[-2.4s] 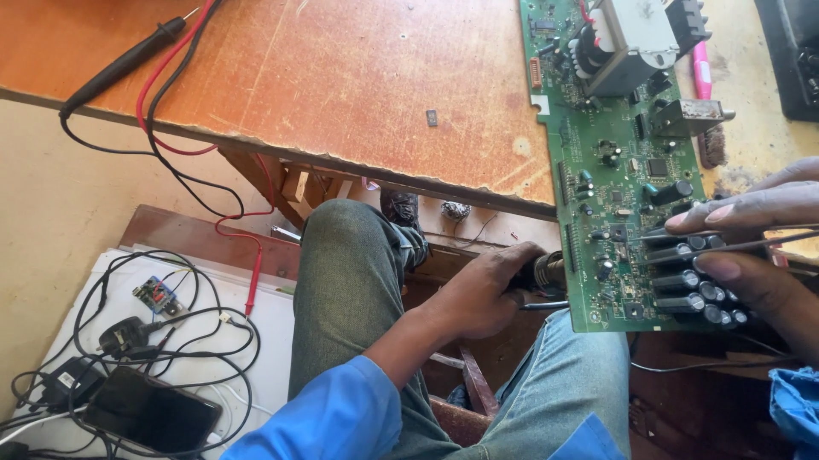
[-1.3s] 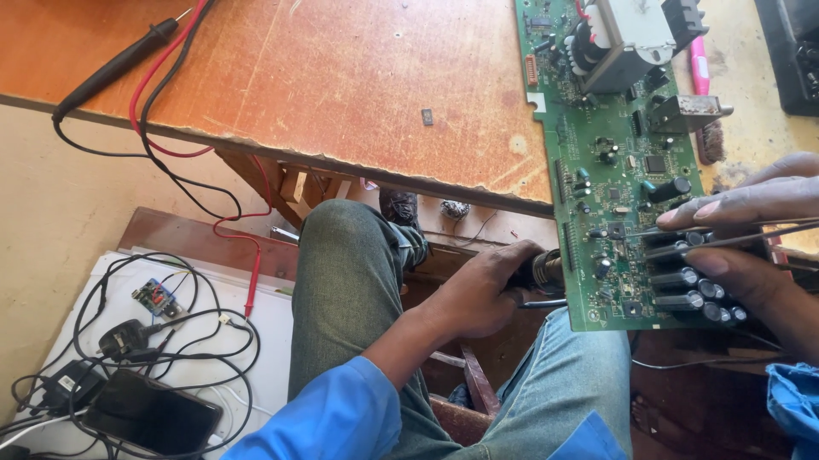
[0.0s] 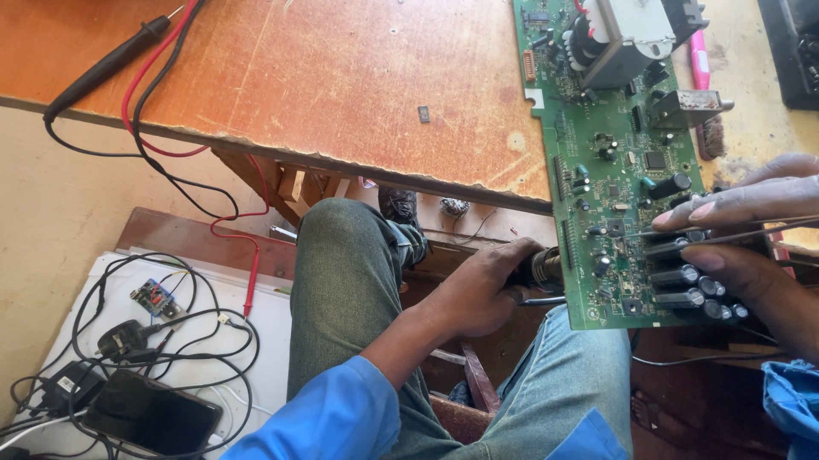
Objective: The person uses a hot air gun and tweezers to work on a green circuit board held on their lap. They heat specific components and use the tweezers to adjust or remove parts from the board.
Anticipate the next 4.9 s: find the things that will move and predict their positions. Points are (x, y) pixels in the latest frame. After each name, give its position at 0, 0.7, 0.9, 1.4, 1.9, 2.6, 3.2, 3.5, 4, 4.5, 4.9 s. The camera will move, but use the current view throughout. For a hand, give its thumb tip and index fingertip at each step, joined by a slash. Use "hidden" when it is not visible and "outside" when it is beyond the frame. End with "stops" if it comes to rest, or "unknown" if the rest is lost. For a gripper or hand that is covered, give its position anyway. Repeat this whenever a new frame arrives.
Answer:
right hand: (694, 248)/(680, 228) (696, 245)/(684, 226) (697, 246)/(690, 223) (701, 247)/(695, 218) (705, 244)/(695, 218) (718, 242)/(724, 206) (719, 244)/(723, 207) (715, 241)/(722, 204) (707, 243)/(709, 209) (702, 240)/(690, 220) (697, 246)/(685, 222)

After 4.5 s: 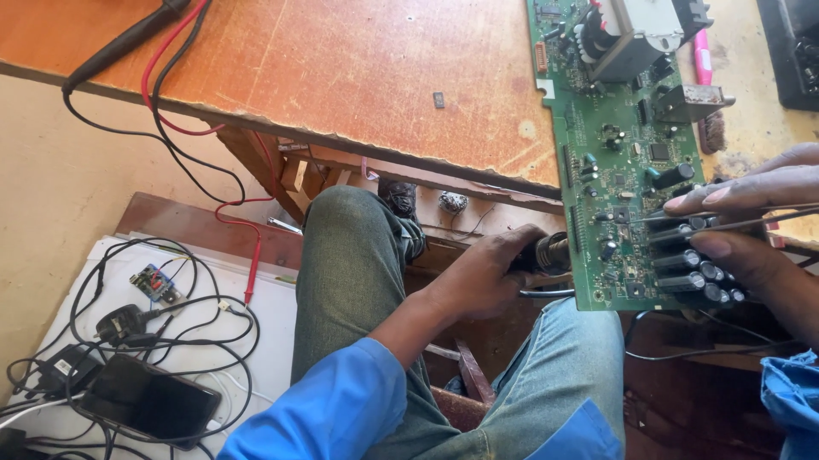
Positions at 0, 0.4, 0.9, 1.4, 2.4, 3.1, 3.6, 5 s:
right hand: (704, 229)/(692, 210) (699, 234)/(687, 211) (701, 234)/(704, 199) (697, 236)/(706, 196) (697, 235)/(697, 195) stops

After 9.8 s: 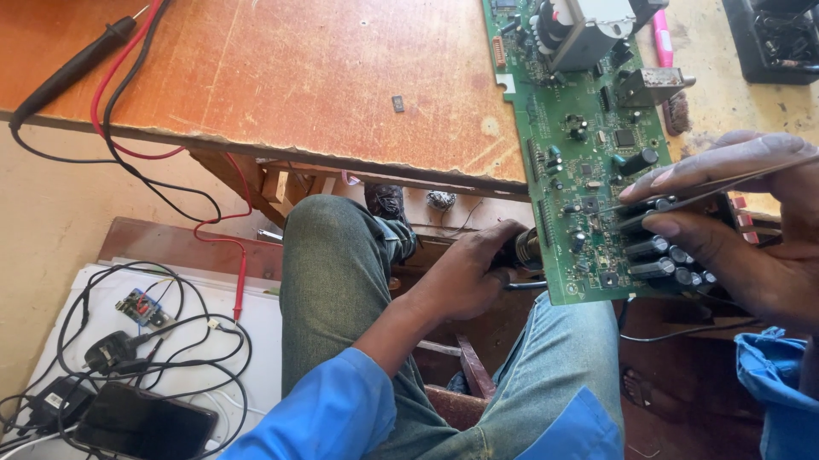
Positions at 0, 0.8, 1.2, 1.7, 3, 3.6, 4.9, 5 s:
right hand: (658, 221)/(664, 173) (662, 199)/(668, 177) (662, 219)/(665, 186) (661, 221)/(657, 180) (666, 210)/(661, 198) (667, 211)/(677, 182) (675, 198)/(672, 191) (684, 204)/(688, 171)

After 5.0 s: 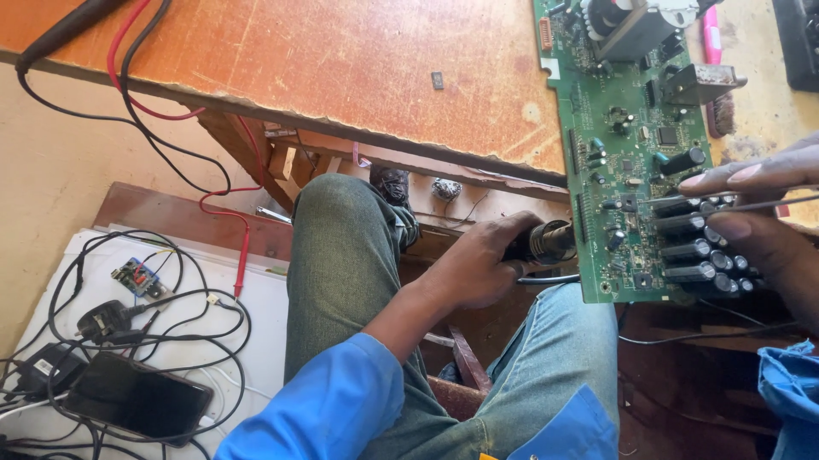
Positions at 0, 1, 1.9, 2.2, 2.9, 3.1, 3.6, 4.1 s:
black hot air gun: (539, 243) (539, 244) (541, 243) (541, 244) (496, 325) (505, 337) (728, 338) (777, 264)
metal tweezers: (750, 201) (736, 287) (734, 299) (748, 272) outside outside outside outside
left hand: (520, 269)/(540, 239) (527, 270)/(542, 242) (530, 269)/(543, 242) (531, 270)/(541, 244) (515, 365)/(477, 295) (531, 412)/(462, 347) outside/(778, 438) outside/(682, 187)
right hand: (726, 209)/(734, 175) (696, 287)/(735, 270) (692, 284)/(737, 292) (724, 276)/(778, 247) outside outside outside outside

